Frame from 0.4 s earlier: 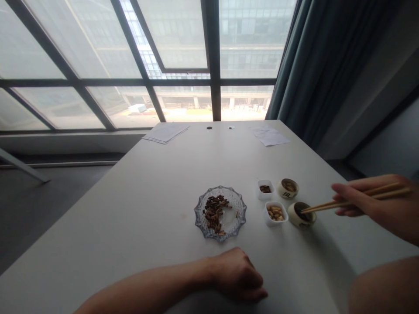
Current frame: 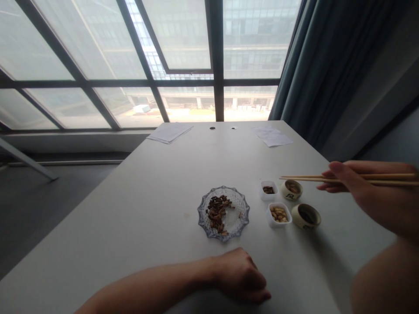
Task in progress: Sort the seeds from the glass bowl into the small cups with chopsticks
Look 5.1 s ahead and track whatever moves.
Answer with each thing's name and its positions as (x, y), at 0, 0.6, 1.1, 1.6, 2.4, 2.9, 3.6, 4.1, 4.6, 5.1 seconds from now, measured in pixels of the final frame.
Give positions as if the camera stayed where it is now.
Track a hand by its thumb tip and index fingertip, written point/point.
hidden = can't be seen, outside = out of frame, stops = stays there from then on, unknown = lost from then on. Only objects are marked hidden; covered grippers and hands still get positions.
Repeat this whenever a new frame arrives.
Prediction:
pair of wooden chopsticks: (347, 179) (231, 208) (231, 208) (282, 190) (335, 190) (238, 210) (239, 213) (234, 213) (234, 211) (309, 195)
right hand: (326, 166)/(325, 173) (221, 204)/(225, 216) (221, 203)/(223, 216) (271, 175)/(268, 186) (314, 181)/(320, 188) (227, 211)/(230, 221) (227, 210)/(235, 224) (225, 216)/(228, 224) (224, 208)/(233, 223) (293, 184)/(292, 192)

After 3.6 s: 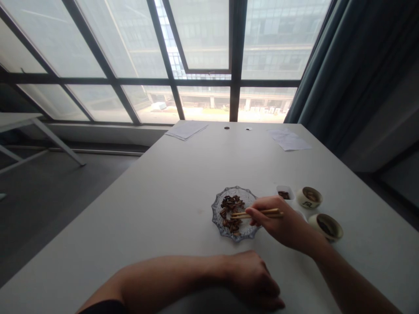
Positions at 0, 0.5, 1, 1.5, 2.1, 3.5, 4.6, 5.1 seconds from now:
pair of wooden chopsticks: (257, 214) (252, 214) (252, 211) (338, 204) (362, 203) (248, 212) (308, 189) (252, 209)
right hand: (245, 209)/(251, 224) (243, 216)/(245, 224) (242, 207)/(249, 224) (320, 191)/(316, 199) (337, 191)/(341, 201) (239, 212)/(244, 223) (295, 179)/(293, 188) (243, 207)/(248, 221)

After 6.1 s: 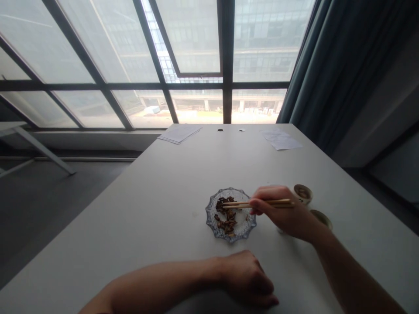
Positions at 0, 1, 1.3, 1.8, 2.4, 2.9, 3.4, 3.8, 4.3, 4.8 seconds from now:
pair of wooden chopsticks: (258, 204) (292, 197) (387, 213) (335, 192) (242, 211) (265, 200) (313, 200) (354, 199) (256, 207) (243, 205)
right hand: (248, 202)/(253, 215) (279, 186)/(276, 195) (369, 195)/(366, 200) (315, 180)/(311, 189) (234, 207)/(239, 221) (256, 191)/(256, 201) unknown

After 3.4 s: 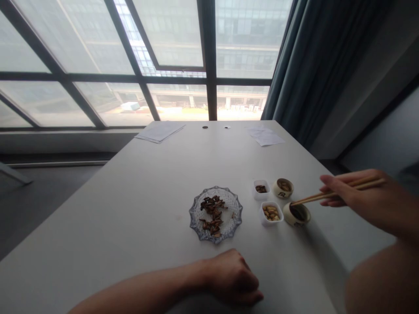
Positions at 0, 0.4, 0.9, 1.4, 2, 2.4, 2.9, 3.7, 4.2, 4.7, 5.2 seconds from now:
pair of wooden chopsticks: (293, 194) (329, 191) (239, 207) (228, 205) (227, 206) (254, 197) (346, 195) (235, 205) (230, 205) (228, 206) (347, 197)

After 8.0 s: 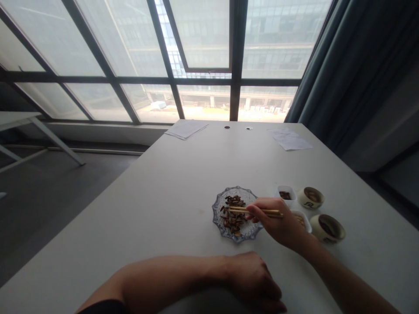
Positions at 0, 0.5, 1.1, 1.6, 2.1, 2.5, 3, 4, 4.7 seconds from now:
pair of wooden chopsticks: (255, 212) (279, 204) (386, 212) (283, 200) (267, 213) (260, 208) (261, 207) (408, 218) (371, 208)
left hand: outside/(260, 296) outside/(259, 296) (278, 308)/(258, 291) (280, 312)/(259, 294) outside/(259, 296) outside/(260, 296) outside/(260, 295) (278, 310)/(258, 293) (278, 310)/(258, 293)
right hand: (246, 205)/(249, 222) (268, 193)/(265, 206) (360, 194)/(362, 210) (274, 198)/(272, 206) (259, 214)/(261, 224) (252, 207)/(253, 216) (252, 205)/(254, 217) (373, 203)/(383, 210) (344, 199)/(345, 205)

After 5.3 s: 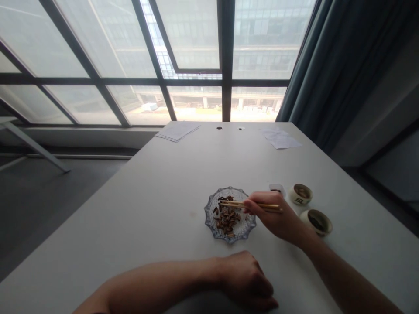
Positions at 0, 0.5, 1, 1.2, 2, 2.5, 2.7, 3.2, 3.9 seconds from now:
pair of wooden chopsticks: (251, 205) (251, 205) (248, 206) (249, 206) (265, 200) (337, 205) (372, 208) (265, 202) (247, 205)
right hand: (245, 201)/(248, 215) (243, 202)/(245, 214) (239, 204)/(243, 215) (240, 203)/(244, 215) (257, 193)/(256, 205) unknown

